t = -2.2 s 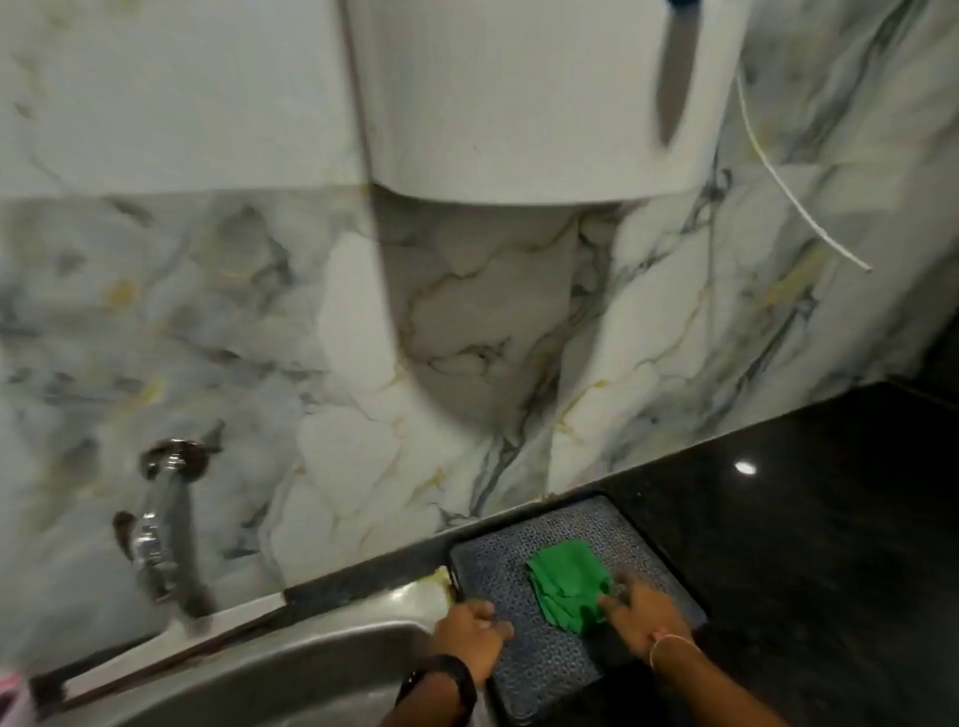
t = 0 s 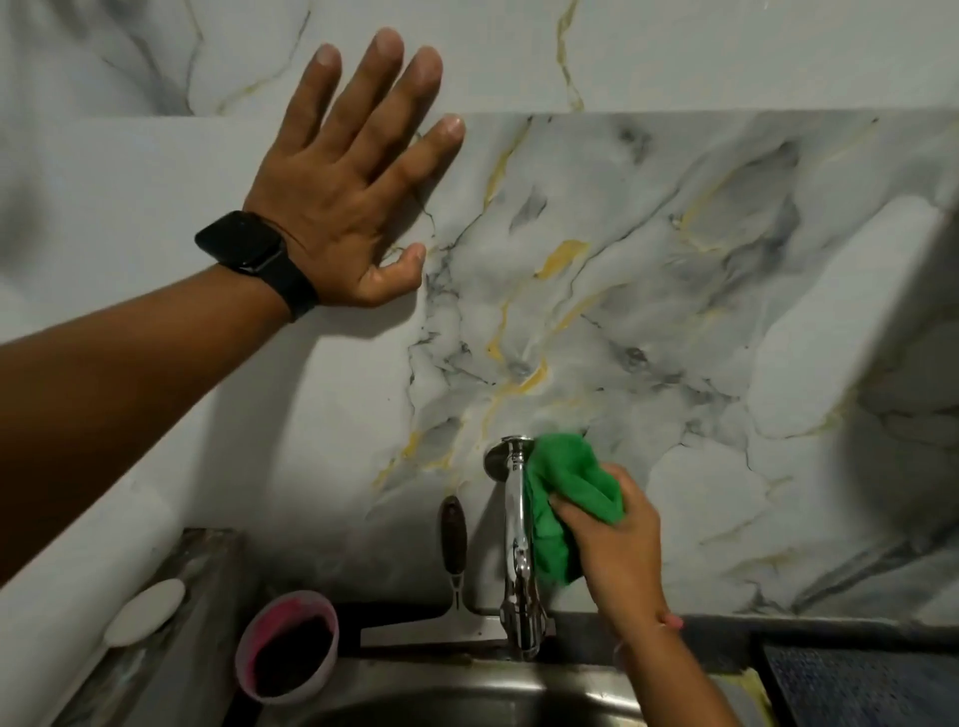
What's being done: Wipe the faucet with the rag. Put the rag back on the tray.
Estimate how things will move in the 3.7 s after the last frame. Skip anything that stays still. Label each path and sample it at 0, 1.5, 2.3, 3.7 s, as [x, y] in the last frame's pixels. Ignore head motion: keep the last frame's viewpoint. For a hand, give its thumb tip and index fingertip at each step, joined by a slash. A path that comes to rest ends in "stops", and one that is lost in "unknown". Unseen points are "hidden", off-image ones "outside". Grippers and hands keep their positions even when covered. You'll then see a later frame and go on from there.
green rag: [566, 498] [511, 523] [506, 605] outside
left hand: [430, 235]/[451, 98] [465, 246]/[444, 114] [465, 246]/[446, 113] outside
right hand: [549, 501]/[564, 467] [552, 481]/[494, 489] [529, 561]/[490, 557] outside

